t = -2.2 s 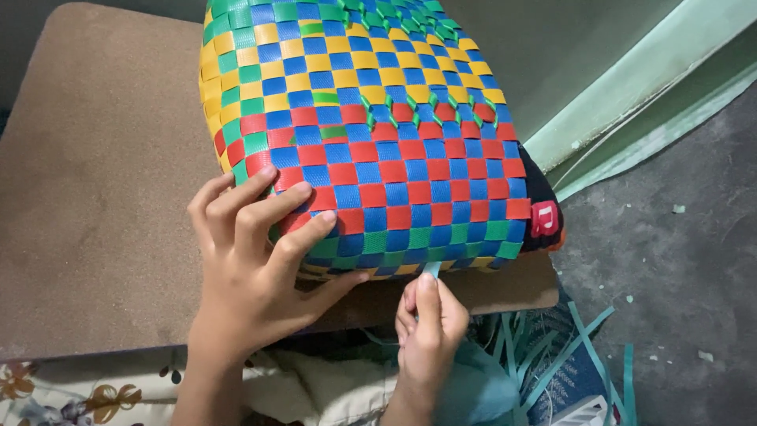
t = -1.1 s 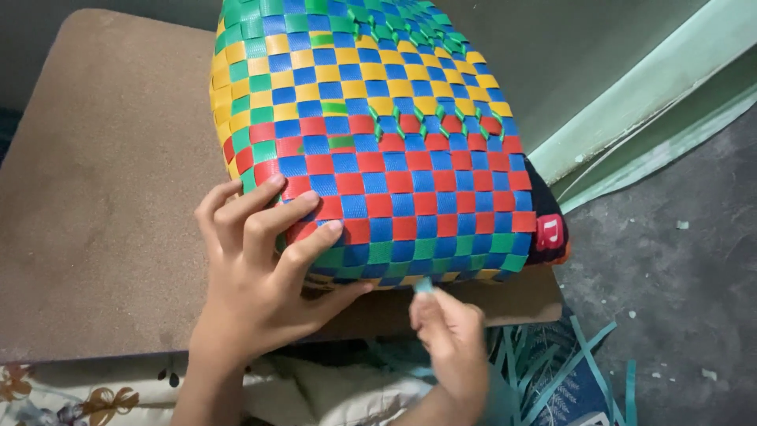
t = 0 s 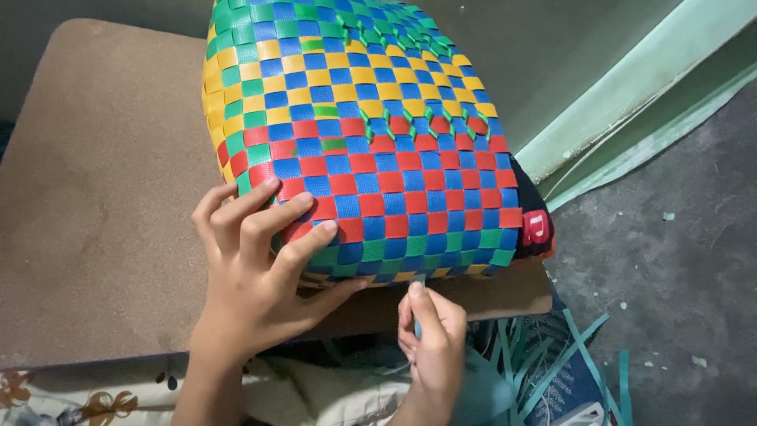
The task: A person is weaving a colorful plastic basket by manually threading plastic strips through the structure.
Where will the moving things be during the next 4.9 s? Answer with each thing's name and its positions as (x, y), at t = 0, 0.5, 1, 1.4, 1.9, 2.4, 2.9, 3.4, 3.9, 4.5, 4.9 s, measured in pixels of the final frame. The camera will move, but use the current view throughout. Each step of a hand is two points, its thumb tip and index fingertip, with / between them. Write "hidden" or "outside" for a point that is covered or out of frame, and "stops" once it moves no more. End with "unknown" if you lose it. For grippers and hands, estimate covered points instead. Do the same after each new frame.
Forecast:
light blue plastic strip: (418, 319) (426, 319) (425, 319) (432, 305) (465, 262) (495, 268) (471, 259) (488, 275) (427, 280) (429, 287) (426, 303)
right hand: (420, 288)/(406, 321) (430, 285)/(416, 320) (427, 282)/(412, 320) (437, 274)/(420, 312) (463, 272)/(468, 302) (475, 272)/(495, 279) (489, 262)/(492, 277) (504, 295)/(499, 309) (398, 306)/(402, 316) (395, 308)/(397, 327) (397, 334)/(396, 362)

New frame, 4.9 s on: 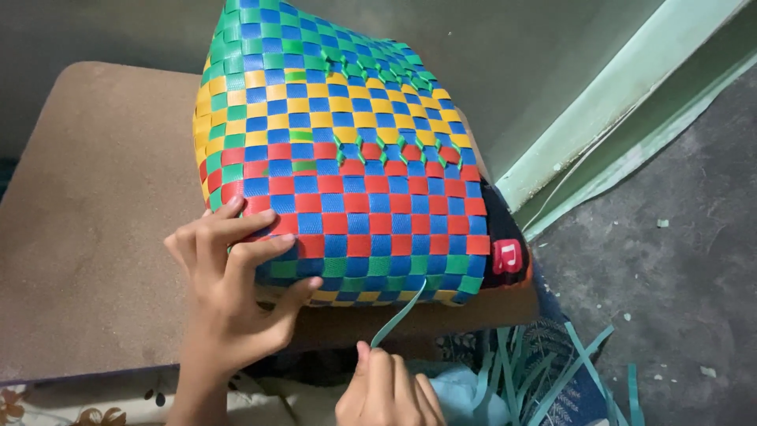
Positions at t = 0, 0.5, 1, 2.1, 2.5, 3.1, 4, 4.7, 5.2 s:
light blue plastic strip: (397, 317) (301, 357) (442, 319) (342, 362) (366, 380) (366, 385) (366, 392) (353, 361) (347, 360)
left hand: (321, 281)/(289, 239) (285, 281)/(279, 234) (242, 281)/(237, 284) (323, 352)/(315, 351) (354, 389)/(344, 377) (363, 414)/(343, 407) (353, 398)/(334, 400) (297, 325)/(290, 308) (302, 295)/(314, 253)
right hand: (368, 348)/(366, 376) (304, 409)/outside (468, 377)/(446, 384) (355, 393)/(345, 372) (363, 387)/(359, 358) (366, 404)/(370, 396) (366, 394)/(371, 380) (362, 322)/(352, 331) (358, 318)/(348, 326)

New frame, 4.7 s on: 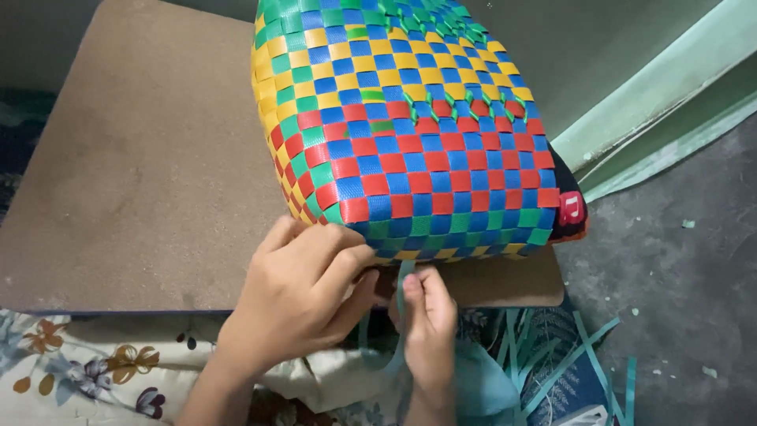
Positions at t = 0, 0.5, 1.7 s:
light blue plastic strip: (401, 317) (397, 316) (376, 311)
left hand: (369, 275)/(368, 256) (369, 247)/(390, 204) (374, 243)/(396, 205)
right hand: (411, 280)/(399, 289) (408, 276)/(396, 284) (382, 291)/(375, 300)

